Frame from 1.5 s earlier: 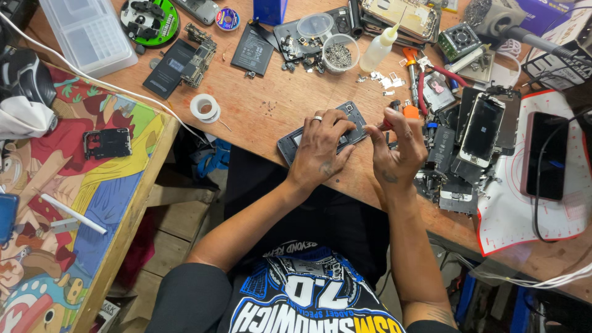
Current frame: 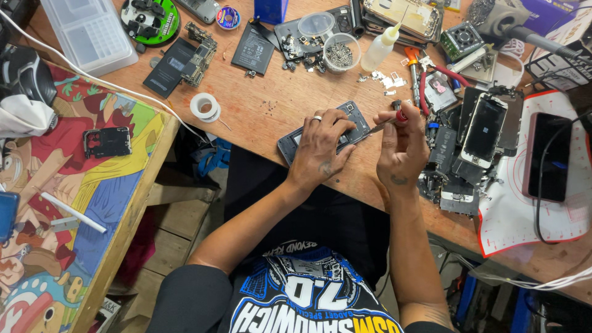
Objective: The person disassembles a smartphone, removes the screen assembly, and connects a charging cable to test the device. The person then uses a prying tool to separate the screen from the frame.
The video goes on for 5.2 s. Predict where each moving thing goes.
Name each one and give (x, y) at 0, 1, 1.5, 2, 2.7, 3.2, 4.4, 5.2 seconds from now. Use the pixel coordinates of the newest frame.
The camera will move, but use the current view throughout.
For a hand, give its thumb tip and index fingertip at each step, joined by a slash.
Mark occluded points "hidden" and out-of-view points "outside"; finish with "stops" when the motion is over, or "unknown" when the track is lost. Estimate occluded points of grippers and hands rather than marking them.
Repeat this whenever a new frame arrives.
red-capped precision screwdriver: (382, 126) (394, 120) (394, 119) (391, 124) (390, 121) (391, 118) (405, 118) (407, 122)
left hand: (355, 150)/(352, 127) (356, 150)/(353, 127) (355, 151)/(353, 128) (355, 150)/(353, 128) (356, 150)/(353, 127) (356, 150)/(354, 127) (335, 165)/(317, 117) (319, 134)/(319, 122)
right hand: (385, 124)/(402, 102) (389, 120)/(418, 100) (386, 120)/(413, 101) (376, 121)/(398, 107) (386, 117)/(402, 101) (388, 122)/(410, 99) (402, 121)/(431, 103) (405, 123)/(435, 107)

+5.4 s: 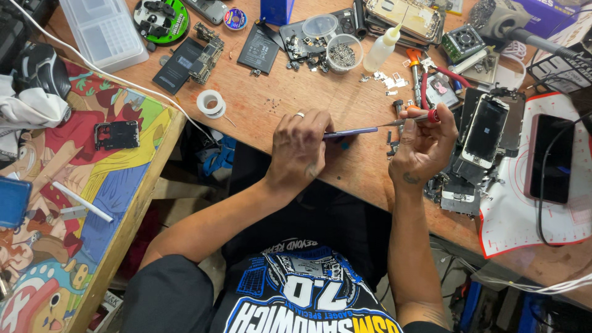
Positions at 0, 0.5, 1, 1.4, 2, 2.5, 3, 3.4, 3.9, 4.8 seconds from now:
purple-framed smartphone: (338, 136) (336, 137) (330, 109) (341, 97) (314, 87) (300, 81) (257, 60) (250, 65) (289, 78) (334, 107)
red-capped precision screwdriver: (411, 120) (410, 121) (420, 117) (378, 131) (359, 131) (347, 138) (299, 113) (290, 104) (362, 99) (391, 122)
left hand: (321, 139)/(325, 131) (318, 145)/(322, 140) (311, 115)/(319, 106) (322, 100)/(330, 89) (298, 92)/(297, 82) (286, 87)/(281, 77) (244, 68)/(234, 64) (237, 74)/(228, 69) (277, 86)/(267, 80) (329, 119)/(319, 113)
right hand: (409, 121)/(440, 105) (411, 120)/(441, 104) (410, 123)/(426, 97) (365, 127)/(370, 119) (349, 132)/(350, 127) (348, 132)/(346, 130) (300, 112)/(299, 109) (292, 105)/(284, 103) (364, 107)/(372, 97) (330, 142)/(345, 103)

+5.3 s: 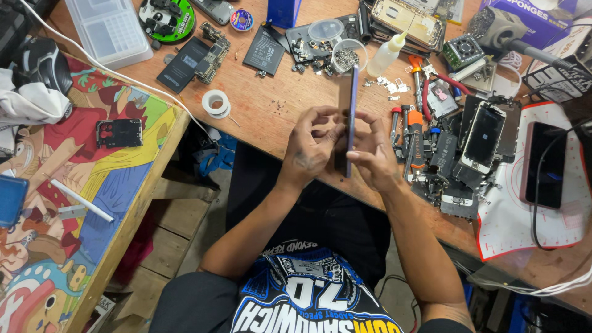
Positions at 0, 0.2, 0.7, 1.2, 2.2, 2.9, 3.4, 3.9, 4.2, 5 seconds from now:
purple-framed smartphone: (349, 120) (346, 123) (357, 124) (354, 128) (364, 124) (360, 126) (358, 126) (366, 124) (370, 129) (368, 133)
left hand: (341, 126)/(337, 113) (345, 123)/(338, 123) (342, 108)/(351, 118) (339, 94)/(337, 83) (353, 90)/(355, 84) (346, 100)/(349, 98) (344, 99)/(347, 101) (345, 100)/(345, 107) (350, 106)/(352, 106) (352, 108)/(352, 116)
right hand: (348, 155)/(351, 111) (376, 148)/(352, 118) (342, 159)/(365, 107) (336, 165)/(369, 101) (346, 162)/(376, 105) (339, 162)/(374, 102) (336, 165)/(372, 102) (343, 160)/(397, 107) (347, 166)/(392, 106) (345, 174)/(384, 111)

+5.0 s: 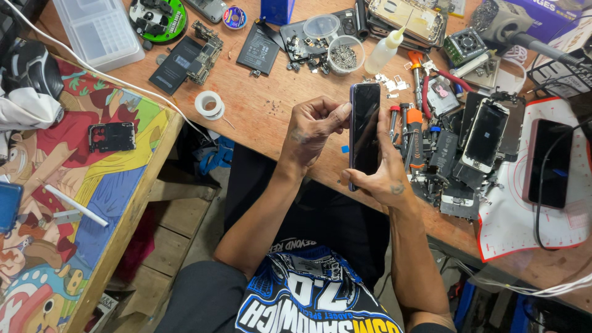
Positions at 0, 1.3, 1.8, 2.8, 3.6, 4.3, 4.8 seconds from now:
purple-framed smartphone: (364, 132) (348, 135) (349, 137) (349, 144) (340, 149) (339, 152) (338, 158)
left hand: (348, 106)/(348, 114) (347, 138)/(347, 142) (347, 140)/(348, 144) (348, 152)/(348, 153) (339, 152)/(337, 154) (342, 152)/(335, 154) (338, 149)/(336, 154)
right hand: (342, 174)/(381, 109) (398, 123)/(402, 115) (399, 124)/(404, 119) (371, 121)/(371, 102) (353, 113)/(354, 104) (348, 121)/(338, 111) (338, 123)/(334, 116)

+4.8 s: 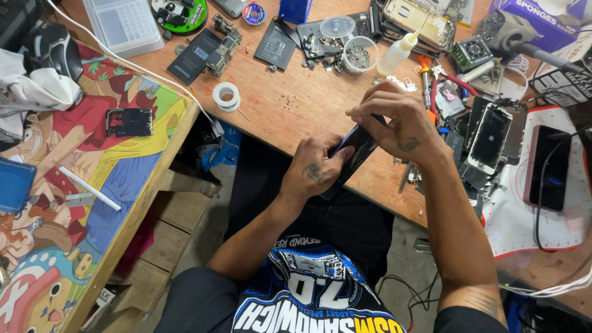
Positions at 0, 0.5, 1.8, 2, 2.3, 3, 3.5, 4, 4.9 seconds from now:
purple-framed smartphone: (352, 155) (344, 154) (358, 119) (357, 118) (357, 116) (363, 115) (354, 119) (356, 118) (361, 118)
SIM card tray: hidden hidden hidden hidden hidden (335, 100) (327, 103) (327, 105) (293, 93)
left hand: (351, 146)/(349, 152) (346, 144)/(343, 147) (329, 105)/(335, 100) (332, 98)/(333, 101) (332, 99)/(332, 103) (329, 97)/(331, 105) (321, 99)/(323, 101) (319, 104)/(327, 97) (287, 79)/(283, 82)
right hand: (354, 121)/(351, 114) (350, 107)/(349, 94) (339, 151)/(376, 95) (339, 151)/(383, 94) (338, 151)/(384, 92) (341, 150)/(389, 93) (337, 152)/(378, 98) (337, 152)/(381, 97) (341, 150)/(384, 96)

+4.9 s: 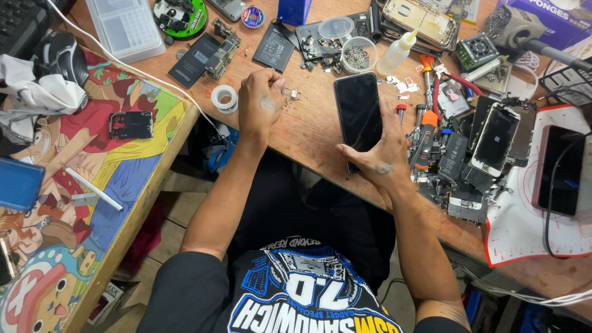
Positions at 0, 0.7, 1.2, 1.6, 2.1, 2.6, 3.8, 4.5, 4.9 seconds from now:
purple-framed smartphone: (359, 117) (361, 122) (362, 123) (362, 124) (357, 125) (361, 138) (362, 143) stops
left hand: (285, 80)/(281, 82) (341, 107)/(344, 75) (345, 105)/(347, 78) (340, 99)/(342, 80) (327, 99)/(332, 96) (329, 126)/(338, 117) (333, 126)/(340, 125) (333, 118)/(332, 131) (329, 126)/(336, 128)
right hand: (339, 149)/(383, 95) (341, 152)/(376, 99) (342, 157)/(376, 100) (343, 159)/(377, 99) (347, 165)/(374, 99) (363, 173)/(364, 111) (368, 177)/(363, 115) (367, 179)/(357, 117) (366, 176)/(358, 114)

